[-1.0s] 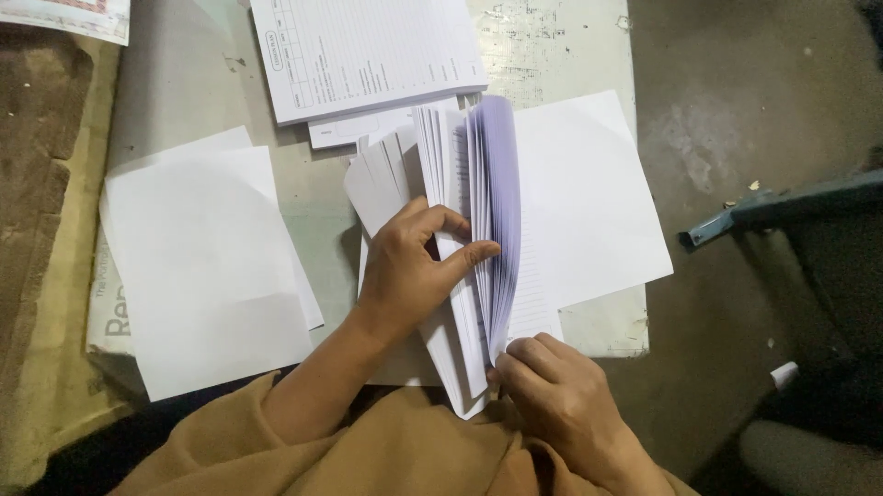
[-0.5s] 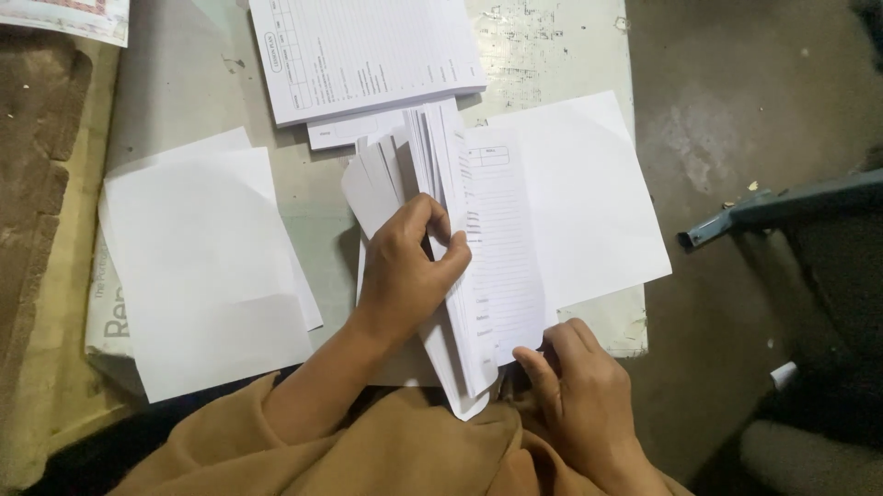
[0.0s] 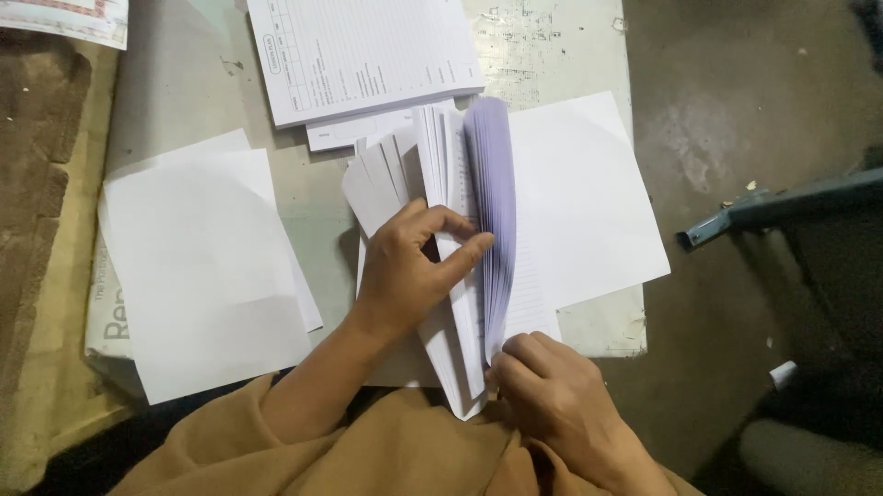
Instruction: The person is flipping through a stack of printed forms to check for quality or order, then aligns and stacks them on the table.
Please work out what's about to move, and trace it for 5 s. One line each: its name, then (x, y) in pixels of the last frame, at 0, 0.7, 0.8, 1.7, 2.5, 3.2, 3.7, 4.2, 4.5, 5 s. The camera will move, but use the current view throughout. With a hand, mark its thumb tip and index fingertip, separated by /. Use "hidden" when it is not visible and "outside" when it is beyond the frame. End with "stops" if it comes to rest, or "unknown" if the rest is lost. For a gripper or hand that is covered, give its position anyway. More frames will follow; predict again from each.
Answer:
left hand: (487, 241)/(468, 238) (494, 251)/(460, 238) (493, 251)/(460, 238) (449, 234)/(439, 231) (493, 249)/(465, 234) (457, 238)/(444, 236) (495, 246)/(465, 227) (490, 242)/(461, 226) (467, 232)/(452, 236) (454, 233)/(473, 228)
right hand: (497, 380)/(506, 388) (492, 374)/(502, 387) (495, 371)/(505, 386) (519, 347)/(552, 364) (491, 362)/(506, 377) (516, 350)/(545, 359) (495, 366)/(507, 381) (495, 361)/(504, 380) (500, 359)/(511, 371) (498, 360)/(516, 368)

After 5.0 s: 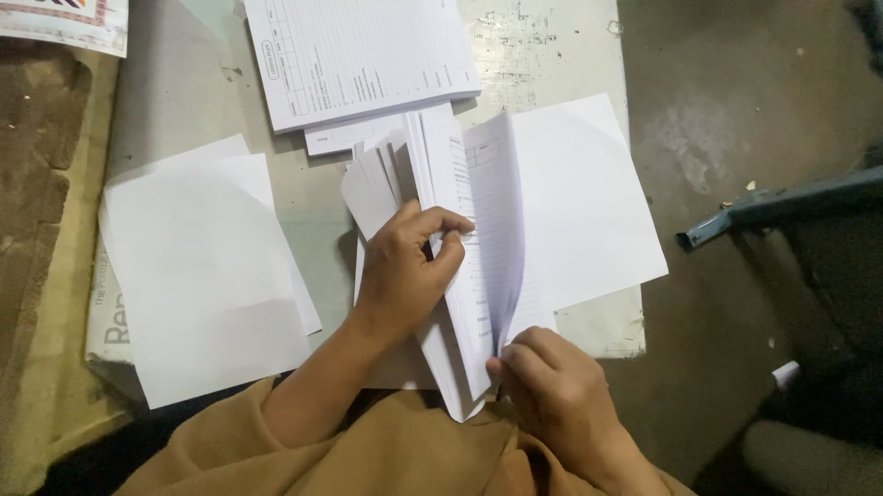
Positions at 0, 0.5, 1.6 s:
left hand: (450, 235)/(470, 229) (490, 247)/(460, 238) (531, 261)/(510, 191)
right hand: (495, 360)/(513, 368) (485, 369)/(500, 382) (537, 310)/(502, 252)

